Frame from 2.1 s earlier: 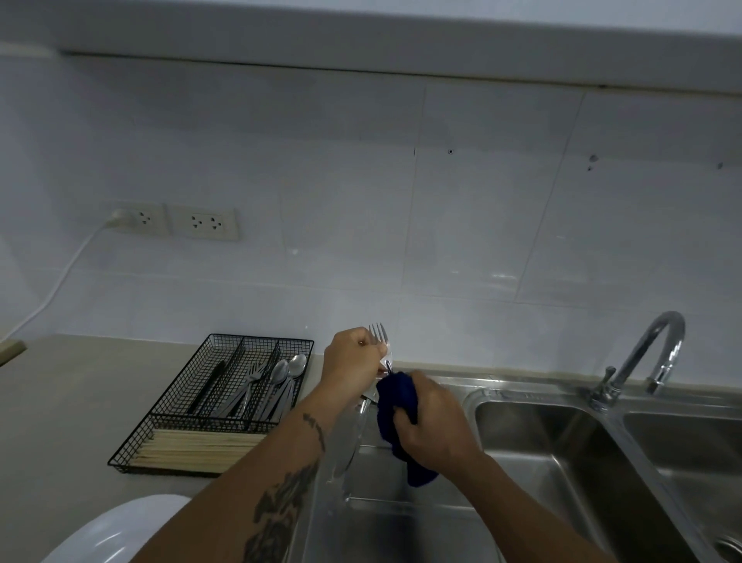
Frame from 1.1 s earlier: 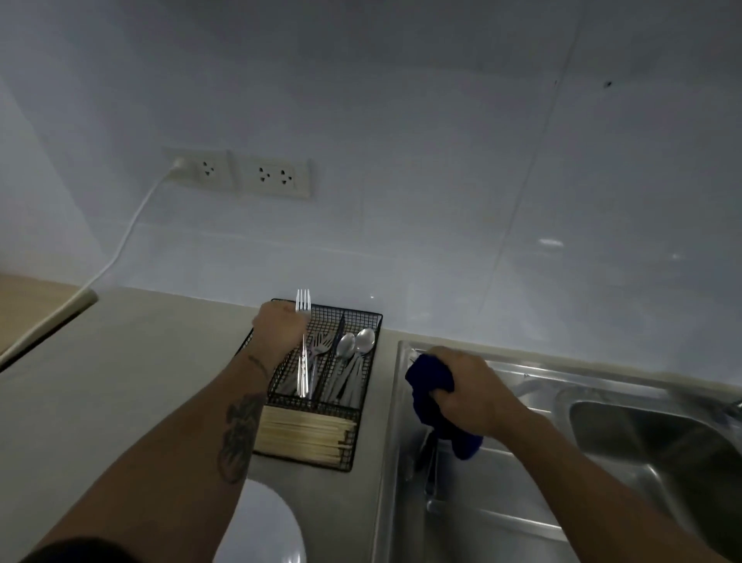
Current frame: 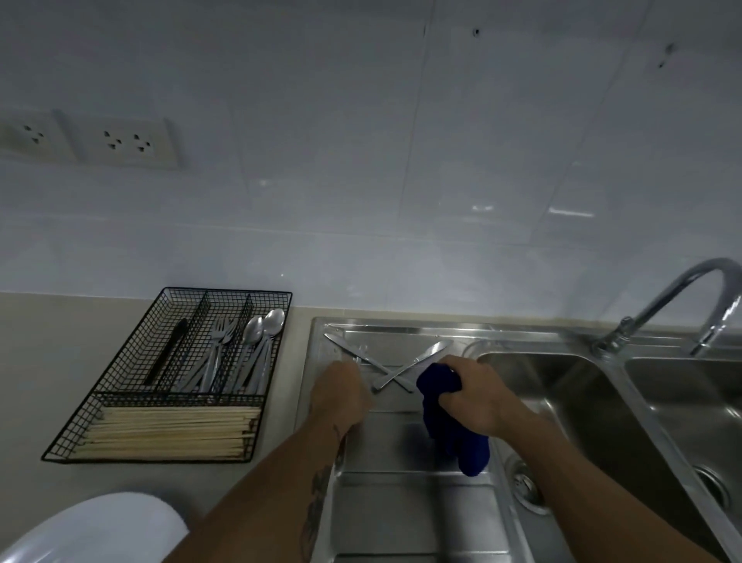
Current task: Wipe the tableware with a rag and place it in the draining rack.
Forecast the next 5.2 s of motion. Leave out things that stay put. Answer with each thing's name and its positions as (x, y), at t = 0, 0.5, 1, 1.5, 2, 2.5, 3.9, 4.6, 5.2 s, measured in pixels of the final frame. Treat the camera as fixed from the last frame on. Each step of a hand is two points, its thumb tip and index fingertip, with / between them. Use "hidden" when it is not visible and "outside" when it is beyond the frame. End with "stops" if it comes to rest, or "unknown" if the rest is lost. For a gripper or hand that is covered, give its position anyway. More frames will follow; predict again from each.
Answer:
dark blue rag: (449, 419) (472, 406) (477, 407) (469, 415) (446, 392) (437, 379) (424, 394) (444, 384) (398, 397)
pair of silver table knives: (388, 369) (400, 362) (400, 367) (391, 367) (416, 347) (427, 349) (391, 417) (409, 398) (403, 365)
left hand: (357, 386)/(357, 384) (406, 373)/(393, 371) (395, 387)/(366, 364) (389, 390)/(373, 382) (387, 374)/(406, 363) (396, 382)/(410, 371) (377, 425)/(395, 416) (376, 409)/(397, 411) (360, 392)/(391, 363)
right hand: (446, 397)/(432, 380) (467, 384)/(458, 371) (476, 383)/(476, 364) (466, 386)/(456, 368) (464, 363)/(457, 357) (444, 358)/(451, 346) (425, 380)/(462, 334) (455, 349)/(466, 319) (410, 363)/(414, 351)

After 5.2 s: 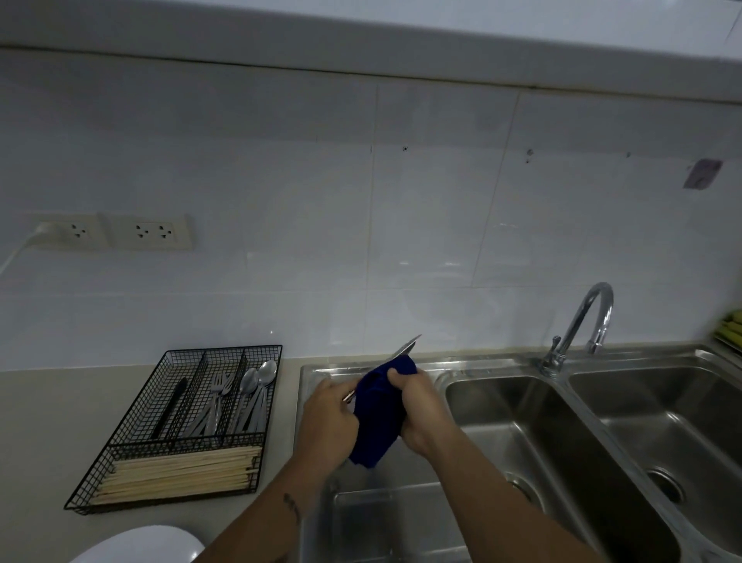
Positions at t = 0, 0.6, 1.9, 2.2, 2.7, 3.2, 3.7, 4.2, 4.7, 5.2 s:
dark blue rag: (378, 407) (410, 379) (403, 387) (417, 386) (391, 407) (387, 404) (401, 420) (413, 393) (398, 419) (407, 431)
pair of silver table knives: (377, 371) (378, 385) (376, 385) (375, 383) (376, 375) (384, 378) (387, 388) (388, 372) (382, 359) (384, 363)
left hand: (347, 405)/(369, 380) (346, 434)/(351, 420) (357, 420)/(359, 411) (358, 415)/(356, 410) (356, 414)/(364, 414) (356, 405)/(367, 413) (400, 351)/(392, 351) (389, 340)/(390, 338) (373, 329)/(374, 331) (369, 328)/(368, 332)
right hand: (384, 377)/(387, 370) (411, 351)/(423, 342) (402, 372)/(396, 350) (420, 359)/(437, 347) (396, 384)/(387, 368) (376, 374)/(379, 359) (373, 391)/(381, 366) (417, 374)/(414, 350) (391, 407)/(390, 380) (390, 417)/(386, 383)

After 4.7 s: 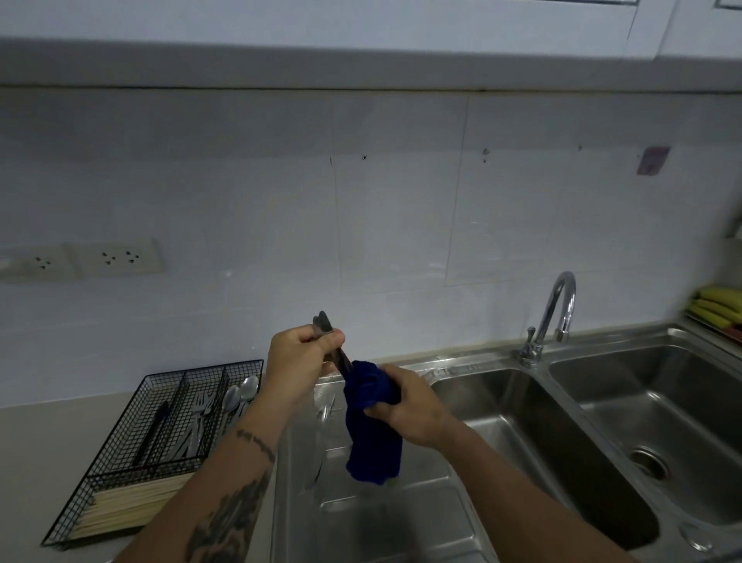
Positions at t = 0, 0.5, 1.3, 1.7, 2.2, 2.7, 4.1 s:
dark blue rag: (371, 423) (381, 433) (334, 412) (279, 425) (269, 397) (295, 407) (387, 426)
pair of silver table knives: (343, 364) (342, 369) (289, 362) (242, 365) (139, 403) (136, 420) (160, 427)
left hand: (340, 336)/(341, 338) (336, 335)/(336, 339) (293, 364)/(299, 363) (251, 359)/(251, 367) (144, 380)/(140, 389) (149, 396)/(141, 409) (325, 446)/(321, 447)
right hand: (363, 412)/(362, 384) (362, 421)/(358, 388) (328, 404)/(316, 379) (289, 409)/(271, 401) (284, 385)/(260, 369) (310, 394)/(283, 382) (386, 407)/(375, 394)

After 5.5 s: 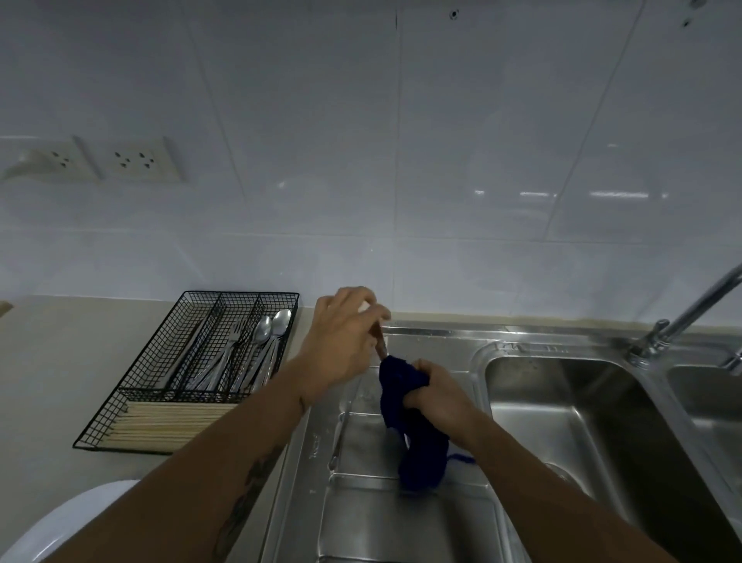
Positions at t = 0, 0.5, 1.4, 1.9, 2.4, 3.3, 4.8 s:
dark blue rag: (414, 423) (414, 420) (447, 420) (452, 420) (423, 385) (371, 440) (430, 421)
pair of silver table knives: (386, 362) (377, 366) (354, 409) (353, 396) (402, 370) (336, 404) (405, 409)
left hand: (371, 338)/(386, 324) (367, 355)/(376, 359) (367, 405)/(354, 412) (359, 403)/(358, 413) (389, 388)/(399, 392) (339, 420)/(341, 438) (393, 403)/(393, 422)
right hand: (405, 407)/(400, 385) (401, 403)/(404, 382) (432, 395)/(437, 374) (437, 397)/(442, 376) (433, 368)/(435, 346) (368, 396)/(394, 366) (434, 437)/(428, 389)

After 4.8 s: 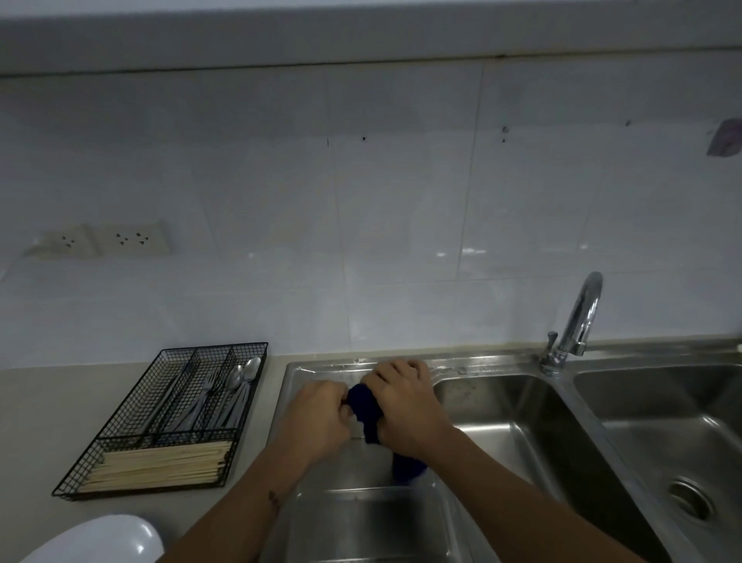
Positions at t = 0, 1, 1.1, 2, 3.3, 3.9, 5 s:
dark blue rag: (373, 418) (308, 418) (303, 418) (315, 415) (336, 433) (286, 423) (274, 432)
pair of silver table knives: (348, 402) (297, 375) (294, 369) (301, 392) (281, 367) (252, 360) (165, 373)
left hand: (342, 404)/(341, 417) (284, 388)/(285, 406) (282, 384)/(284, 404) (290, 357)/(298, 351) (278, 341)/(274, 343) (254, 344)/(255, 338) unknown
right hand: (377, 431)/(371, 393) (324, 384)/(316, 374) (312, 384)/(307, 373) (308, 392)/(297, 380) (325, 413)/(311, 410) (282, 400)/(271, 393) (270, 411)/(263, 412)

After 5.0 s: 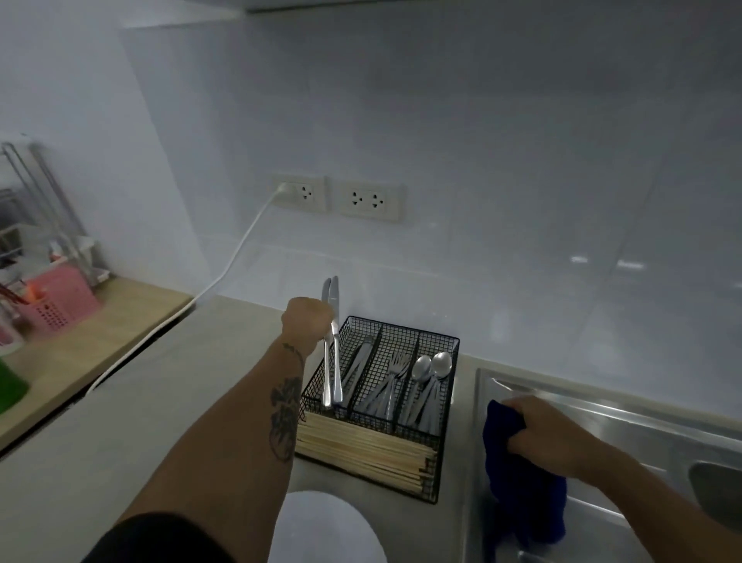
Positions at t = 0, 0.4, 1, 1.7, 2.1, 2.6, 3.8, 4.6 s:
dark blue rag: (522, 478) (510, 461) (494, 452) (548, 471) (590, 523) (580, 547) outside outside
pair of silver table knives: (379, 353) (346, 345) (351, 378) (348, 371) stops
right hand: (514, 447)/(507, 446) (501, 426)/(497, 426) (487, 420)/(468, 393) (554, 410)/(567, 420) (602, 446)/(592, 454) (667, 533)/(678, 550) outside outside

